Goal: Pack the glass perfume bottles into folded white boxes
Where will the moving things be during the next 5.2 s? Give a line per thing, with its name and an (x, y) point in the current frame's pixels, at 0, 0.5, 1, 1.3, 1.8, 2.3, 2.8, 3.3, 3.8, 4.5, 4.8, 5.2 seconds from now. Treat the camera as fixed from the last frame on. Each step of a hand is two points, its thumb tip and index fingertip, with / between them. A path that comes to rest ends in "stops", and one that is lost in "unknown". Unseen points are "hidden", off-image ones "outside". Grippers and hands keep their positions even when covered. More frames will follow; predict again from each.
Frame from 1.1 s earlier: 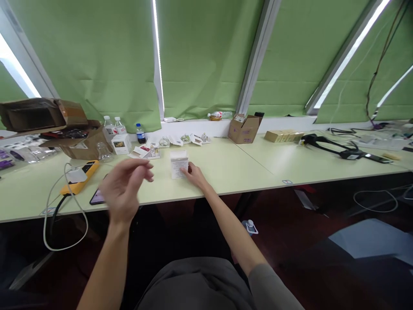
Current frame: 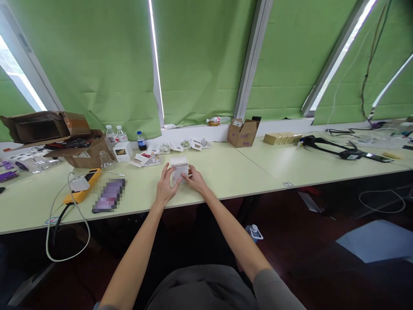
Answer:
right hand: (183, 175)/(186, 166) (187, 173)/(192, 158) (184, 176)/(184, 164) (184, 176)/(184, 164) stops

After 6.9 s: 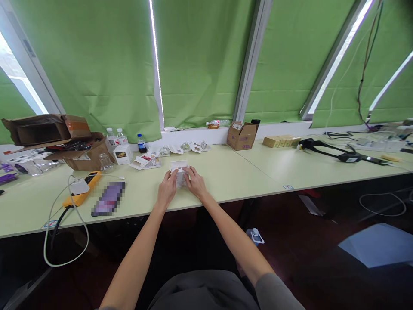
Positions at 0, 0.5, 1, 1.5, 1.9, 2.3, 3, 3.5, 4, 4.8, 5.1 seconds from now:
left hand: (176, 179)/(178, 170) (176, 179)/(178, 170) (176, 178)/(169, 166) (176, 178)/(173, 166) (176, 178)/(174, 168) (176, 178)/(174, 169) (176, 178)/(174, 168) (176, 178)/(174, 169) (176, 177)/(173, 168) (175, 168)/(176, 171) (175, 168)/(175, 170)
right hand: (185, 176)/(184, 169) (185, 176)/(183, 169) (186, 175)/(191, 162) (186, 175)/(187, 165) (186, 175)/(186, 167) (186, 175)/(185, 167) (186, 175)/(185, 167) (185, 175)/(185, 166) (185, 175)/(187, 165) (189, 167)/(190, 174) (188, 167)/(185, 170)

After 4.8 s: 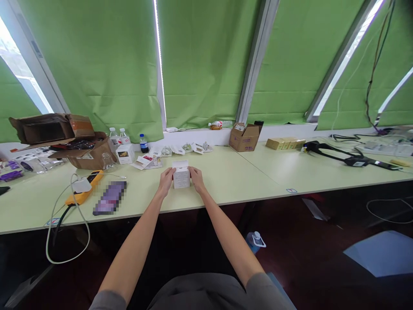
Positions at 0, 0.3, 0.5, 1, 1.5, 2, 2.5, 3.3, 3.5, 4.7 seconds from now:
left hand: (176, 169)/(177, 172) (176, 169)/(176, 171) (175, 168)/(177, 171) (178, 172)/(173, 164) (178, 174)/(177, 168) (180, 177)/(180, 169) (180, 177)/(179, 169) (182, 176)/(180, 169) (183, 177)/(179, 169) (176, 174)/(175, 168)
right hand: (190, 168)/(191, 175) (190, 168)/(186, 171) (190, 167)/(184, 167) (183, 173)/(186, 163) (184, 174)/(185, 167) (183, 175)/(182, 168) (183, 175)/(183, 168) (184, 176)/(183, 169) (184, 176)/(184, 169) (186, 172)/(185, 167)

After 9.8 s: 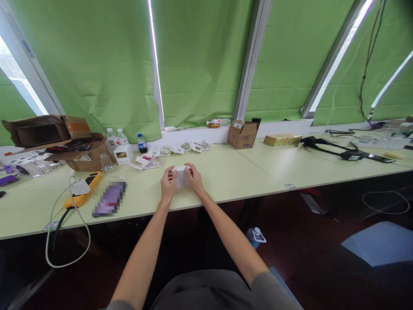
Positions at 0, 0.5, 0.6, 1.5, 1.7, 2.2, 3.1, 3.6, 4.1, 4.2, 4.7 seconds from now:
small white perfume box: (181, 177) (180, 175) (180, 176) (174, 176) (158, 175) (139, 170) (125, 166) (123, 164) (123, 159) (124, 158) (127, 151)
left hand: (176, 172)/(175, 168) (179, 175)/(176, 169) (177, 175)/(176, 169) (178, 180)/(174, 169) (166, 179)/(160, 168) (145, 179)/(139, 166) (131, 169)/(126, 159) (127, 167)/(122, 156) (123, 163)/(123, 154) (123, 163)/(123, 153) (125, 160)/(125, 150)
right hand: (187, 169)/(184, 166) (186, 171)/(186, 164) (185, 172)/(185, 166) (182, 176)/(181, 181) (180, 178)/(179, 181) (180, 181)/(177, 183) (178, 187)/(175, 184) (177, 188)/(174, 183) stops

